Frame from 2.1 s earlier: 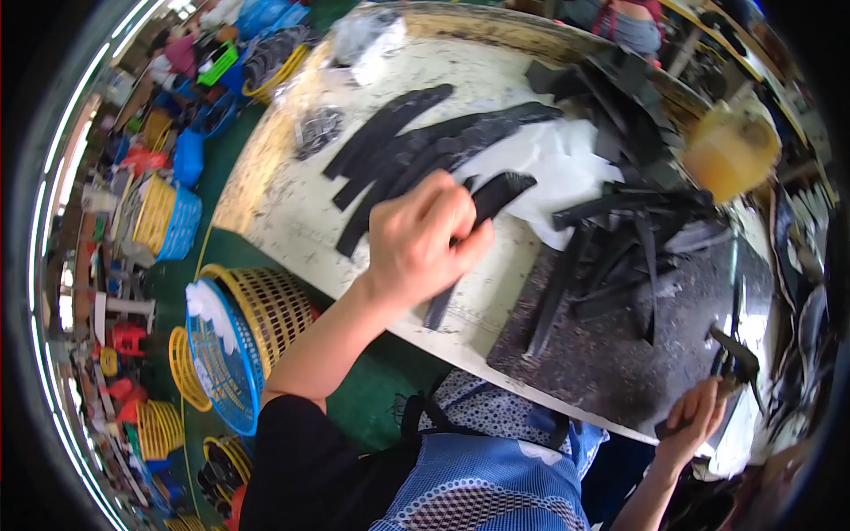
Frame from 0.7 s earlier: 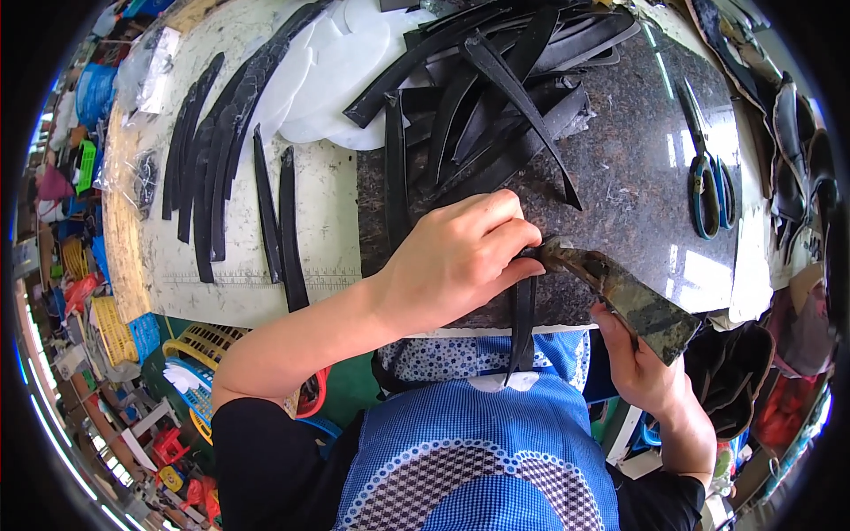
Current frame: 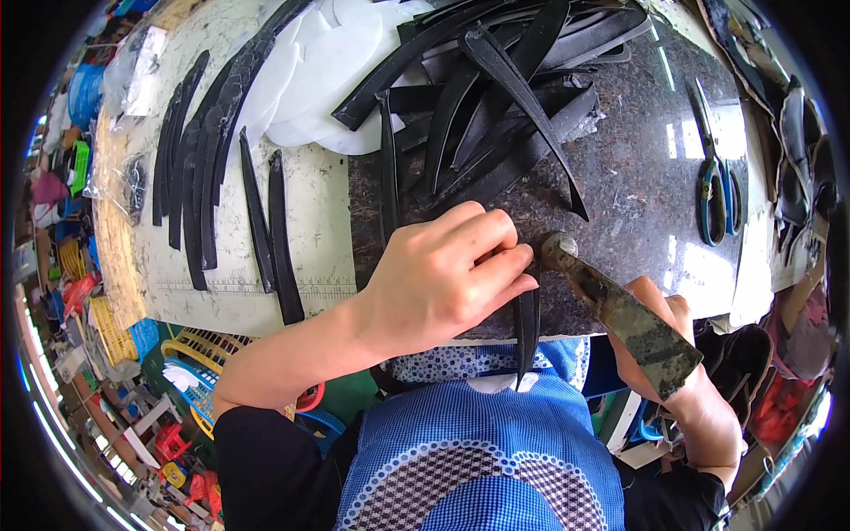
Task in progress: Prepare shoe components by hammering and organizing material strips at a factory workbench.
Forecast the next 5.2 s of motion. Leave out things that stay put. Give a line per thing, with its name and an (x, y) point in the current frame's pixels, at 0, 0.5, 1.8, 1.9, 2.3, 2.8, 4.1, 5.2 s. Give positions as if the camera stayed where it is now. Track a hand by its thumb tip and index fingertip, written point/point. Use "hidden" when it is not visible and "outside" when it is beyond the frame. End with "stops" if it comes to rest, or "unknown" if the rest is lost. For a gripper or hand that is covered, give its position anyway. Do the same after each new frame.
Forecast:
metal hammer with wooden handle: (624, 316) (630, 311) (614, 325) (619, 322) (621, 311) (635, 325) (667, 283) (667, 283)
blue-handled scissors: (713, 170) (713, 170) (713, 170) (713, 170) (713, 170) (713, 170) (612, 288) (642, 258)
black material strip: (526, 319) (527, 316) (529, 321) (530, 320) (531, 324) (531, 324) (546, 241) (558, 225)
left hand: (517, 280)/(521, 252) (514, 280)/(515, 253) (515, 291)/(515, 273) (517, 297)/(520, 278) (494, 322)/(516, 297) (504, 321)/(519, 297) (513, 235)/(503, 198) (547, 250)/(534, 215)
right hand: (612, 328)/(609, 322) (610, 319)/(610, 320) (596, 335)/(613, 316) (603, 334)/(606, 320) (612, 331)/(599, 315) (600, 324)/(614, 312) (575, 352)/(626, 293) (623, 306)/(653, 292)

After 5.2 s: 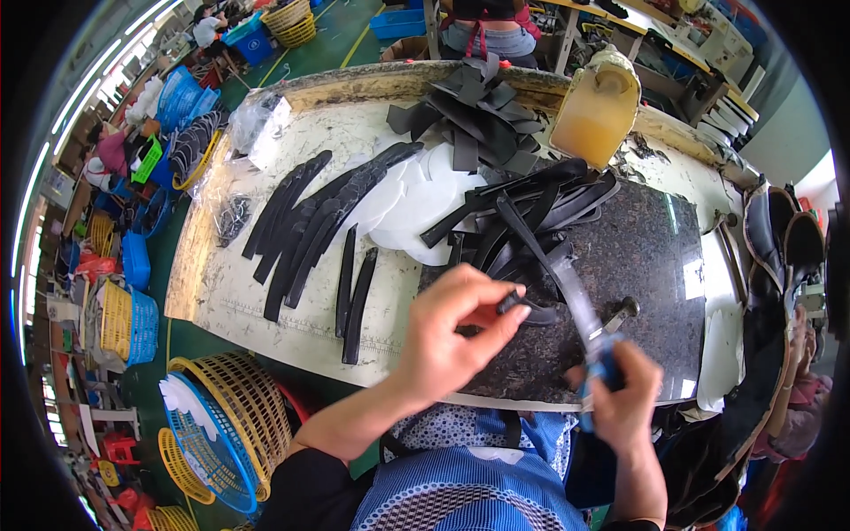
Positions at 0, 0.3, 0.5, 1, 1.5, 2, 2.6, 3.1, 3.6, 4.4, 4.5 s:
blue-handled scissors: (594, 342) (669, 251) (672, 251) (666, 259) stops
black material strip: (531, 309) (492, 261) (500, 255) stops
black material strip: (345, 281) (345, 281) (345, 281) (341, 288) (340, 283) (475, 369) (527, 375) (519, 380) (518, 384) (459, 349) (460, 349)
left hand: (522, 315)/(517, 297) (503, 208)/(509, 177) (438, 127)/(436, 106) (364, 250)/(354, 231) (355, 250)/(348, 233) (479, 347)/(486, 316) (518, 362)/(525, 336) (518, 366)/(529, 341) (516, 374)/(540, 319) (480, 307)/(462, 337) (479, 309)/(461, 338)
right hand: (581, 375)/(603, 364) (669, 277)/(687, 256) (682, 275)/(693, 259) (620, 327)/(622, 326) (612, 341)/(614, 339) (506, 349)/(511, 318) (537, 349)/(538, 346) (541, 353)/(533, 350) (540, 364)/(537, 362) (560, 333)/(546, 331) (554, 334)/(539, 332)

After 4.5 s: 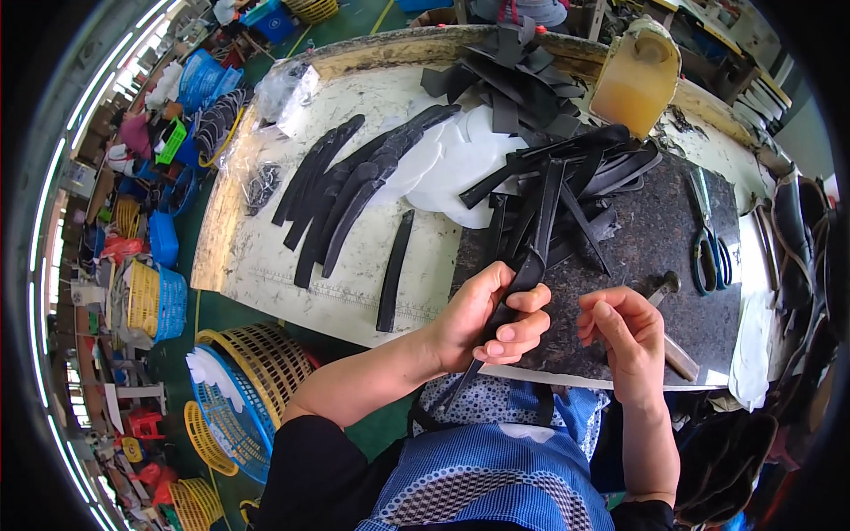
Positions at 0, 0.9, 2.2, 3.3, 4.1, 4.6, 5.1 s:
blue-handled scissors: (708, 239) (708, 239) (619, 339) (708, 227) stops
black material strip: (502, 316) (537, 295) (537, 296) (530, 204) stops
black material strip: (349, 212) (349, 212) (349, 212) (349, 212) (392, 251) (507, 309) (513, 331)
left hand: (522, 274)/(503, 305) (543, 299)/(551, 290) (548, 301)/(566, 307) (380, 144)/(383, 140) (414, 238)/(397, 238) (514, 323)/(501, 308) (532, 309)/(527, 293)
right hand: (600, 304)/(583, 301) (684, 319)/(690, 306) (610, 366)/(640, 348) (717, 247)/(725, 233) (567, 293)/(562, 264) (551, 279)/(542, 274) (561, 294)/(548, 288)

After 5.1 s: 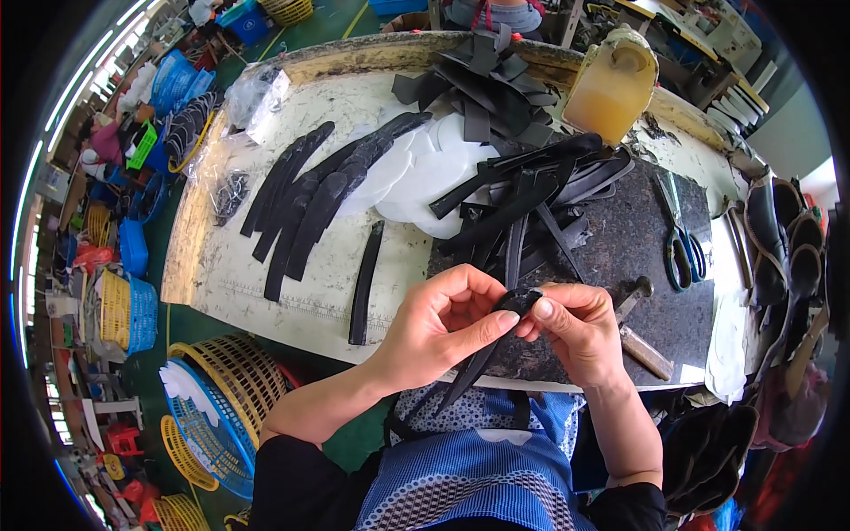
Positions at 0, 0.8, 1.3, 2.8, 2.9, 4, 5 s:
black material strip: (489, 342) (522, 363) (530, 383) (516, 367) stops
left hand: (508, 320)/(502, 304) (537, 348)/(538, 291) (545, 370)/(551, 303) (523, 335)/(532, 314) (524, 333)/(532, 314) (518, 339)/(530, 316) (517, 336)/(531, 318)
right hand: (536, 305)/(523, 299) (556, 325)/(549, 312) (615, 291)/(600, 302) (524, 390)/(534, 358) (524, 390)/(534, 358) (544, 370)/(552, 348) (544, 388)/(549, 356)

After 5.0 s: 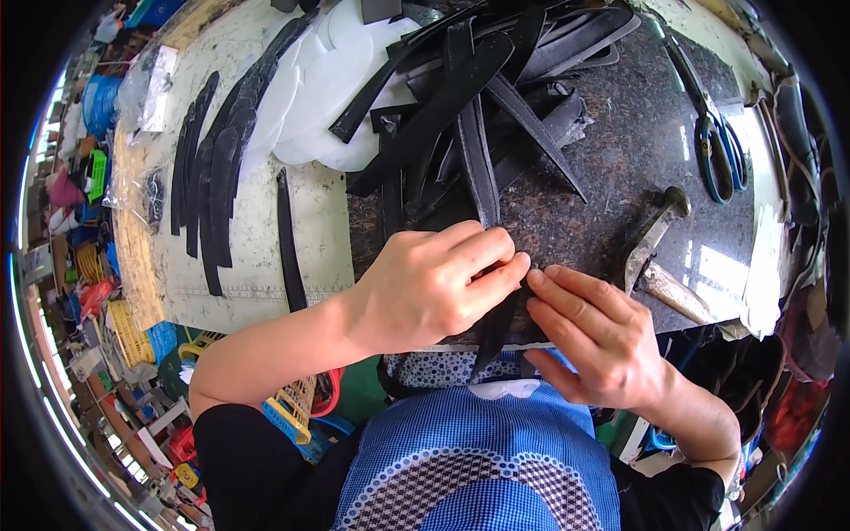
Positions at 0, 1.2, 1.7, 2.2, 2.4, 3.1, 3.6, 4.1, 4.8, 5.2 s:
metal hammer with wooden handle: (653, 265) (658, 243) (749, 217) (729, 266) (660, 265) (677, 305) (716, 312) (673, 302) (648, 337) (636, 340)
black material strip: (499, 319) (401, 277) (313, 229) stops
black material strip: (222, 194) (222, 194) (218, 172) (143, 234) (171, 239) (548, 408) (587, 270) (587, 272) (562, 282) (558, 287)
left hand: (499, 281)/(515, 257) (412, 265)/(412, 204) (241, 186)/(220, 176) (131, 201)/(175, 193) (155, 218)/(235, 155) (464, 437)/(553, 298) (574, 279)/(592, 248) (559, 283)/(592, 257) (533, 301)/(566, 275) (504, 320)/(542, 290)
right hand: (543, 349)/(546, 310) (674, 283)/(682, 262) (751, 266)/(744, 247) (693, 270)/(682, 304) (622, 331)/(609, 321) (605, 365)/(652, 343) (692, 332)/(683, 320) (653, 323)/(655, 305) (642, 328)/(645, 325) (626, 344)/(630, 334)

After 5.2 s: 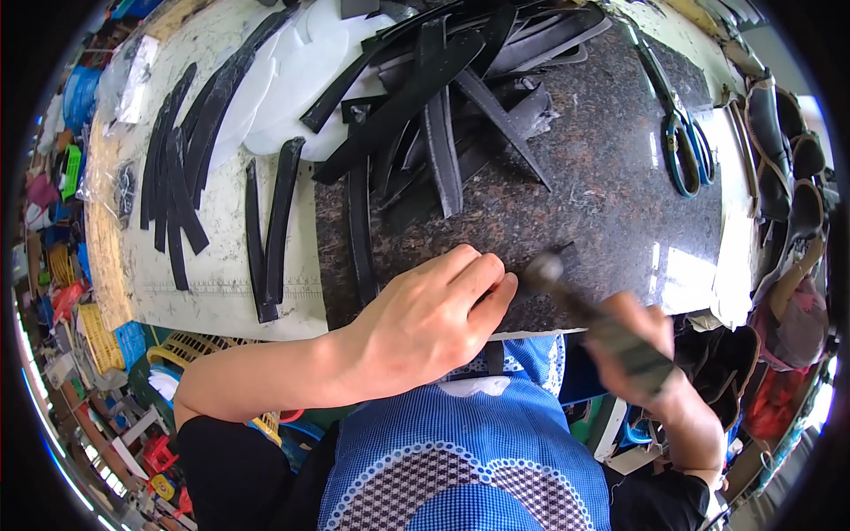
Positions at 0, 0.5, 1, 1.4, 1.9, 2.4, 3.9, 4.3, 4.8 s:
metal hammer with wooden handle: (606, 329) (572, 352) (575, 316) (533, 353) (529, 333) (500, 353) (607, 329) stops
black material strip: (525, 276) (492, 298) (463, 313) (455, 315) (433, 319) (451, 309) (513, 310) stops
left hand: (471, 311)/(508, 280) (446, 319)/(474, 295) (421, 323)/(438, 305) (410, 325)/(411, 310) (411, 333)/(395, 325) (414, 355)/(425, 338) (507, 280)/(518, 262) (500, 284)/(506, 264) (497, 289)/(495, 272)
right hand: (596, 333)/(599, 323) (569, 337)/(577, 335) (550, 338)/(555, 336) (521, 346)/(532, 334) (491, 348)/(502, 331) (471, 354)/(487, 342) (594, 330)/(603, 317) (590, 323)/(594, 313) (582, 323)/(593, 307)

